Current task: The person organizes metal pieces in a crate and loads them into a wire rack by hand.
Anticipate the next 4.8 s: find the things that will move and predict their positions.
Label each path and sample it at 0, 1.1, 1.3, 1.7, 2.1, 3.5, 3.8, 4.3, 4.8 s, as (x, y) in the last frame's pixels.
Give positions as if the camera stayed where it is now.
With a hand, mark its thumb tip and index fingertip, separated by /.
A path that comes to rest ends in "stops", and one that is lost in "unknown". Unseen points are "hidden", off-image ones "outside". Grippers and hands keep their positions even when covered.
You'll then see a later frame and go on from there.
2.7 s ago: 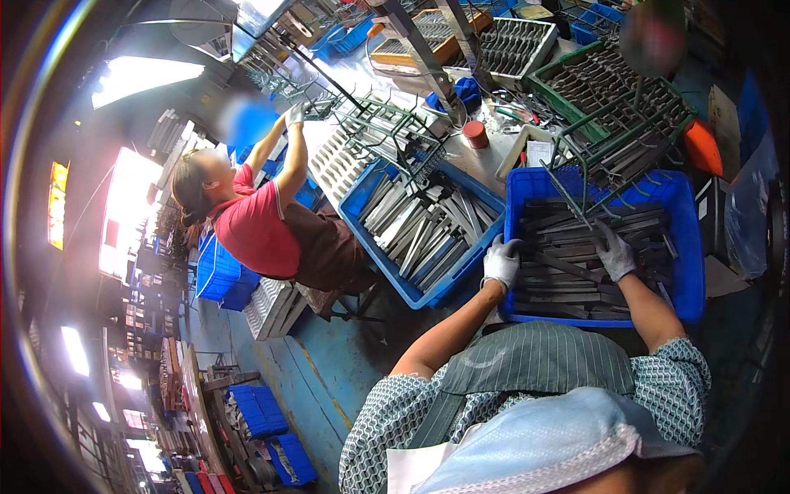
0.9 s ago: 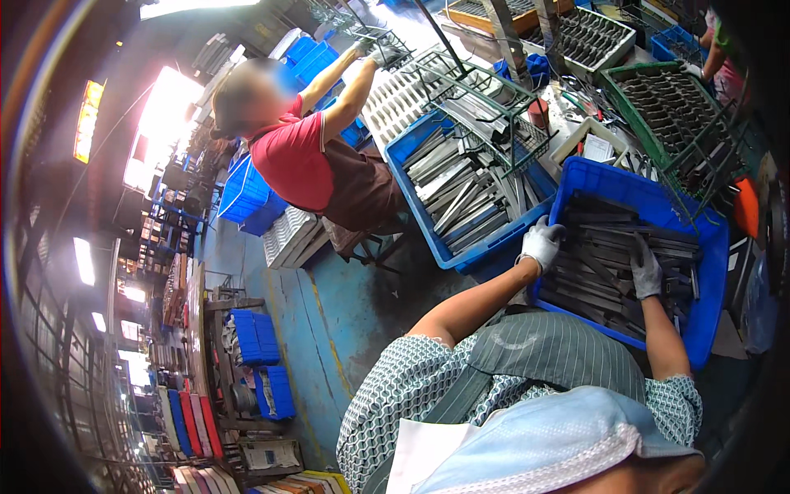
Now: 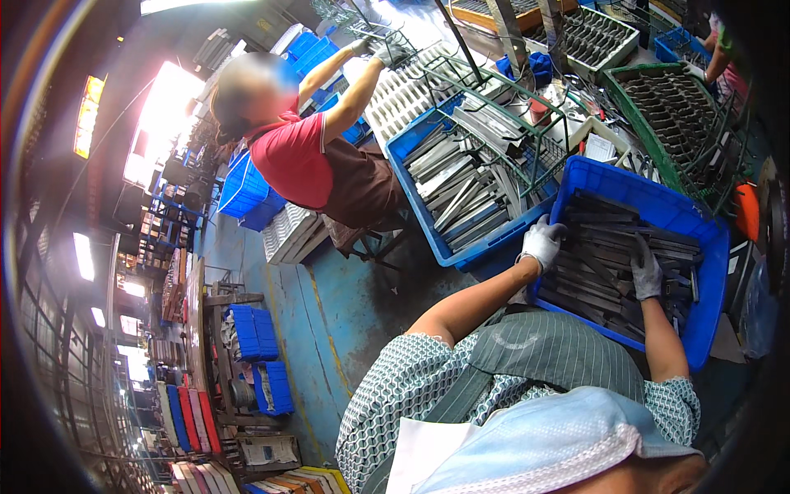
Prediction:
green wire rack basket: (500, 130) (500, 130) (500, 130) (500, 130) (500, 130) (500, 130) (612, 171) (631, 169) (638, 167)
bunch of flat metal strips: (491, 127) (491, 127) (491, 127) (491, 127) (491, 127) (491, 127) (491, 127) (491, 127) (643, 175)
left hand: (557, 235)/(564, 231) (557, 236)/(564, 230) (558, 235)/(564, 232) (556, 236)/(564, 230) (559, 234)/(564, 232) (554, 211)/(556, 197) (585, 172)/(575, 136) (626, 190)/(618, 145) (639, 196)/(626, 154)
right hand: (634, 254)/(639, 236) (634, 255)/(639, 235) (634, 254)/(639, 236) (634, 255)/(640, 235) (634, 256)/(640, 236) (625, 275)/(620, 252) (639, 176)/(643, 155) (638, 165)/(653, 152) (642, 142)/(646, 146)

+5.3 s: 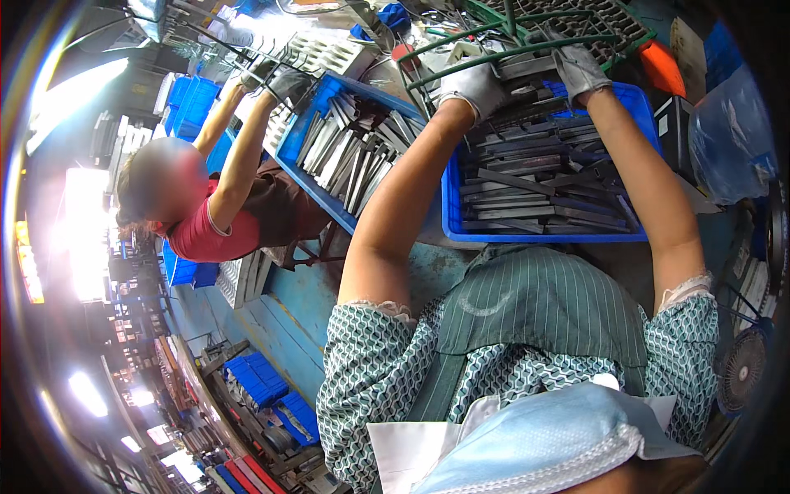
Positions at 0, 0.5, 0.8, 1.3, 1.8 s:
green wire rack basket: (512, 69) (523, 78) (523, 78) (548, 66) (545, 63)
bunch of flat metal strips: (509, 72) (570, 136) (564, 199) (572, 199) (572, 199)
left hand: (512, 89)/(497, 62) (568, 142)/(581, 124) (562, 201)/(566, 192) (571, 103)/(555, 73) (573, 90)/(528, 39)
right hand: (560, 57)/(547, 37) (567, 50)/(565, 37) (574, 55)/(558, 39) (564, 61)/(560, 56) (554, 34)/(545, 30)

